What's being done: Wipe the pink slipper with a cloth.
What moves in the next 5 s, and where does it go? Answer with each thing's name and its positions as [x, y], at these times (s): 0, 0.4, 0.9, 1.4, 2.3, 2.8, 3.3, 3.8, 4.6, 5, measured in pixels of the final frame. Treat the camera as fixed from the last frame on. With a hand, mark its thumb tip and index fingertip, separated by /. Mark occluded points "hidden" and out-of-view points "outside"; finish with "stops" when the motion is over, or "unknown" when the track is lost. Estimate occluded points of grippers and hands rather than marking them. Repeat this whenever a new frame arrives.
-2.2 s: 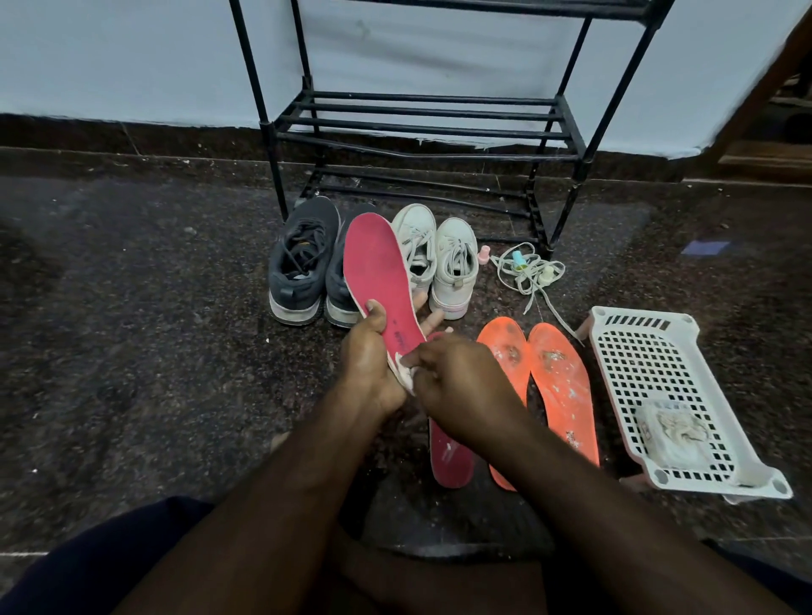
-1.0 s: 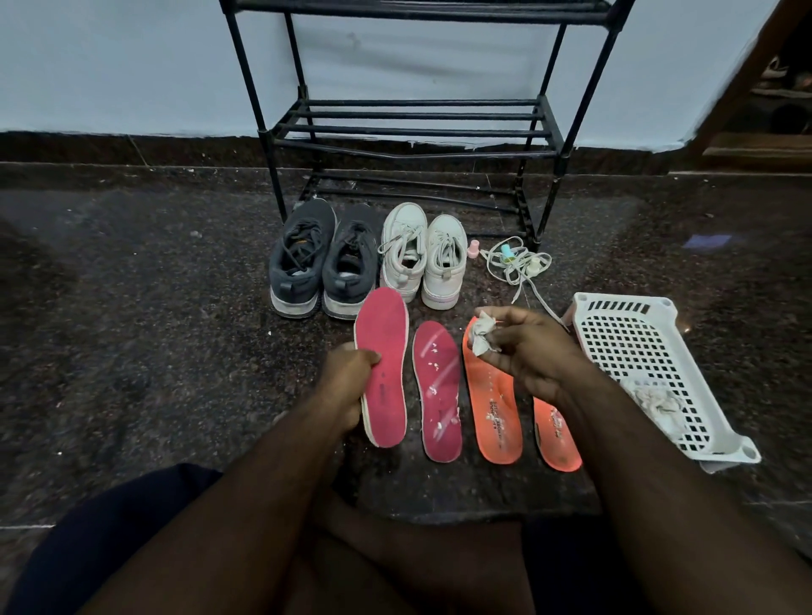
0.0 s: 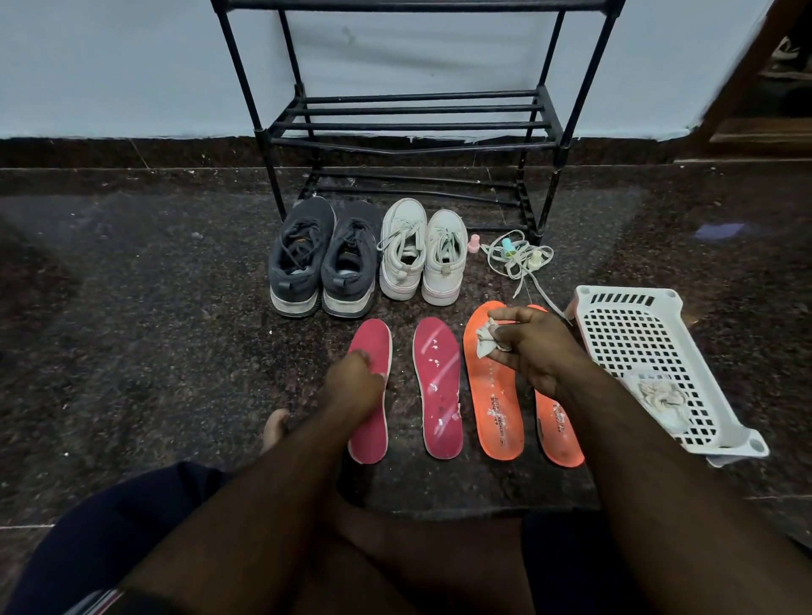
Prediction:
pink insole: [374, 387] [357, 358] stops
pink insole: [439, 387] [439, 387] [453, 367] [437, 355] [423, 347] [408, 336] [410, 323] [414, 333] [393, 320] [380, 314]
small crumpled white cloth: [487, 339] [488, 338] [493, 329] [462, 322] [439, 317] [428, 309] [418, 313] [427, 306] [414, 321] [398, 335]
left hand: [381, 376]/[370, 366] [417, 374]/[411, 382] [425, 368]/[428, 360] [416, 336]/[447, 335] [419, 316]/[461, 320] [398, 304]/[447, 316] [406, 300]/[454, 309] [407, 305]/[453, 314] [387, 296]/[444, 307] [378, 292]/[438, 310]
right hand: [492, 336]/[486, 319] [492, 336]/[488, 322] [498, 327]/[491, 312] [463, 316]/[453, 304] [450, 310]/[440, 305] [443, 301]/[429, 290] [432, 324]/[419, 312] [437, 316]/[427, 306] [421, 320]/[412, 310] [402, 342]/[406, 351]

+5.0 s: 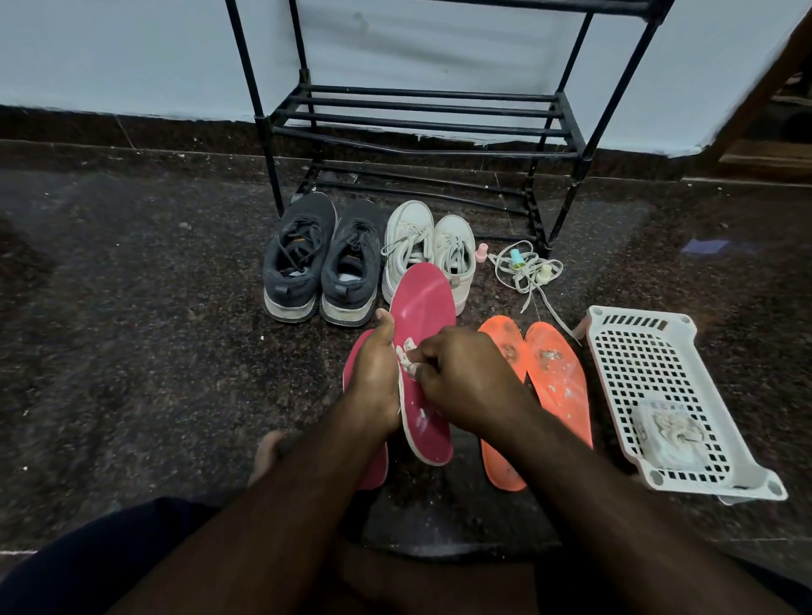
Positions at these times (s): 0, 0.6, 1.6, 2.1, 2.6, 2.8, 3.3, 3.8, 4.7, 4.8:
pink insole: [416, 361] [417, 351] [414, 327] [408, 323] [407, 323] [403, 322] [400, 323] [401, 324] [424, 341] [422, 336]
small crumpled white cloth: [409, 358] [413, 360] [402, 366] [421, 344] [401, 378] [415, 367] [415, 356] [431, 346] [416, 333] [411, 343]
left hand: [386, 306]/[451, 330] [380, 299]/[451, 322] [382, 310]/[419, 319] [383, 308]/[414, 312] [377, 311]/[398, 310] [376, 311]/[398, 306] [374, 315]/[394, 306] [374, 311]/[404, 303] [407, 317]/[436, 319] [401, 320]/[436, 331]
right hand: [413, 366]/[417, 376] [420, 361]/[404, 344] [405, 374]/[400, 378] [429, 347]/[420, 334] [404, 379]/[402, 386] [422, 367]/[407, 357] [420, 360]/[408, 347] [439, 352]/[427, 335] [430, 336]/[414, 324] [419, 348]/[405, 340]

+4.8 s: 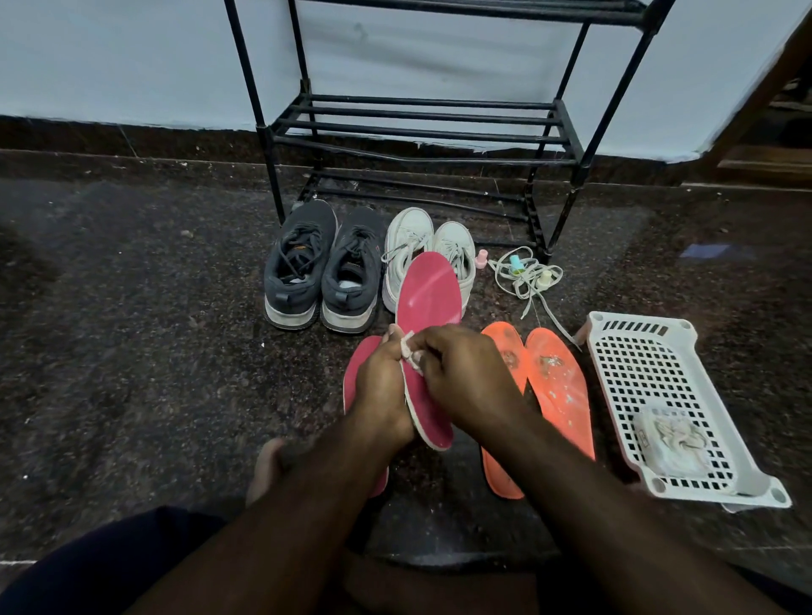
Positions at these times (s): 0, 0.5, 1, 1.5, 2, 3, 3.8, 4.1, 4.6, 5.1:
pink insole: [422, 342] [437, 377] [444, 403] [444, 408] [446, 411] [441, 415] [441, 411] [436, 414] [443, 427] [441, 420]
small crumpled white cloth: [411, 350] [466, 307] [427, 340] [430, 335] [456, 327] [448, 321] [464, 316] [430, 327] [465, 317] [478, 302]
left hand: [401, 327]/[436, 338] [398, 311]/[447, 308] [413, 319]/[466, 332] [417, 329]/[468, 340] [418, 329]/[472, 343] [422, 324]/[468, 348] [418, 320]/[473, 350] [416, 322]/[469, 338] [438, 328]/[491, 363] [434, 324]/[482, 365]
right hand: [419, 355]/[405, 347] [477, 313]/[464, 293] [433, 344]/[420, 326] [440, 347]/[429, 342] [459, 324]/[448, 313] [463, 329]/[450, 323] [481, 315]/[464, 306] [435, 345]/[427, 340] [474, 319]/[462, 305] [473, 303]/[471, 280]

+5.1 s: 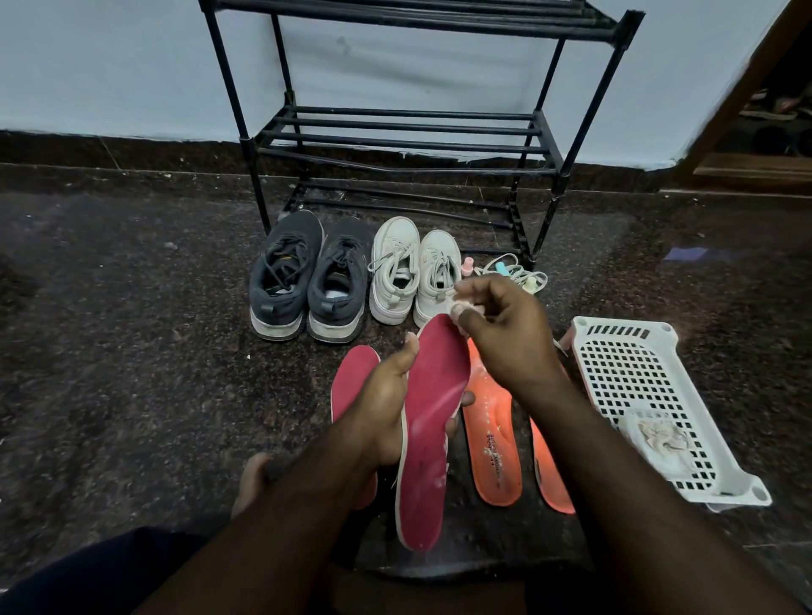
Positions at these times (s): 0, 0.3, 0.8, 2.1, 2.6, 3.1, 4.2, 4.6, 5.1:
pink insole: [428, 429] [425, 424] [424, 424] [425, 431] [422, 431] [421, 415] [419, 402] [418, 397] [414, 403]
small crumpled white cloth: [462, 311] [438, 324] [431, 336] [438, 335] [438, 335] [431, 333] [422, 337] [420, 348] [412, 365]
left hand: [419, 333]/[468, 373] [411, 327]/[461, 351] [404, 330]/[458, 351] [408, 333]/[459, 361] [409, 333]/[462, 364] [404, 327]/[450, 349] [388, 319]/[433, 334] [383, 317]/[429, 333] [380, 319]/[427, 340]
right hand: [456, 311]/[455, 289] [439, 329]/[436, 312] [442, 339]/[433, 327] [449, 337]/[435, 328] [452, 335]/[436, 328] [448, 338]/[434, 330] [436, 343]/[427, 338] [436, 349]/[420, 341] [421, 368]/[406, 360]

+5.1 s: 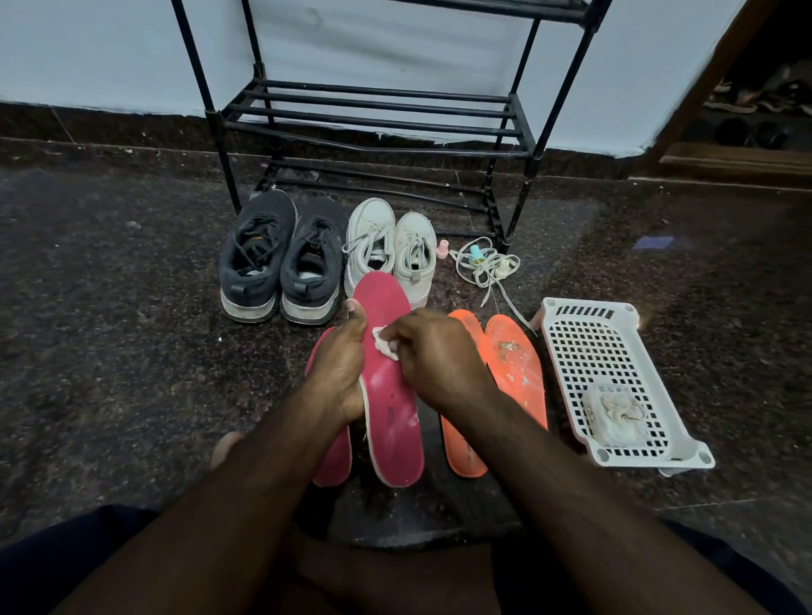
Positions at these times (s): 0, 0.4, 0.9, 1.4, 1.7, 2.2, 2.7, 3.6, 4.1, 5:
pink insole: [387, 380] [385, 378] [387, 376] [382, 356] [392, 357] [396, 354] [393, 350] [413, 370] [401, 365] [408, 367]
small crumpled white cloth: [384, 342] [381, 347] [391, 320] [393, 320] [396, 313] [396, 320] [393, 320] [420, 291] [400, 309] [421, 295]
left hand: [354, 298]/[400, 319] [351, 293]/[393, 316] [356, 294]/[409, 310] [369, 294]/[410, 308] [369, 300]/[422, 311] [372, 305]/[424, 322] [374, 302]/[423, 315] [414, 314]/[434, 325] [402, 308]/[421, 323] [395, 313]/[436, 334]
right hand: [393, 345]/[379, 338] [392, 345]/[376, 338] [395, 329]/[398, 322] [401, 326]/[386, 304] [411, 325]/[389, 295] [408, 339]/[392, 323] [413, 328]/[392, 313] [436, 297]/[422, 285] [413, 311]/[401, 302] [433, 300]/[422, 287]

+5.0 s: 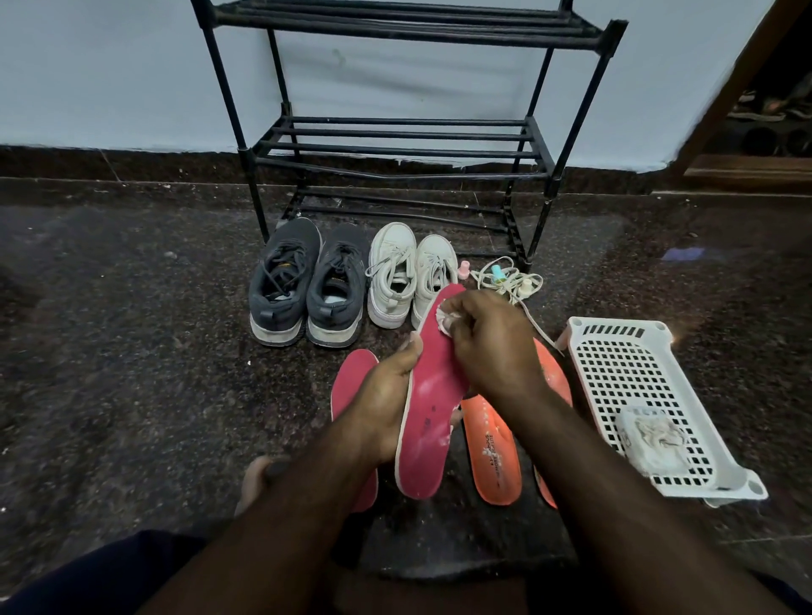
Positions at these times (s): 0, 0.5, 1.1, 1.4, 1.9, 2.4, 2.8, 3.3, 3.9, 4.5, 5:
pink insole: [434, 391] [426, 398] [429, 394] [433, 391] [435, 398] [434, 404] [420, 372] [422, 361] [415, 365] [416, 342] [410, 350]
small crumpled white cloth: [445, 318] [428, 349] [440, 336] [445, 313] [466, 305] [476, 313] [465, 311] [436, 334] [413, 357] [403, 375] [400, 361]
left hand: [420, 337]/[462, 357] [412, 340]/[453, 353] [412, 334]/[462, 358] [419, 333]/[463, 362] [432, 342]/[458, 354] [432, 351]/[452, 364] [405, 324]/[461, 352] [405, 327]/[441, 342] [409, 335]/[449, 348] [396, 334]/[436, 355] [394, 333]/[437, 352]
right hand: [457, 324]/[446, 311] [434, 348]/[419, 342] [445, 335]/[433, 330] [456, 319]/[443, 311] [470, 305]/[463, 287] [473, 317]/[463, 303] [459, 313]/[459, 292] [447, 333]/[436, 318] [428, 357]/[415, 353] [409, 377]/[391, 367] [419, 360]/[408, 354]

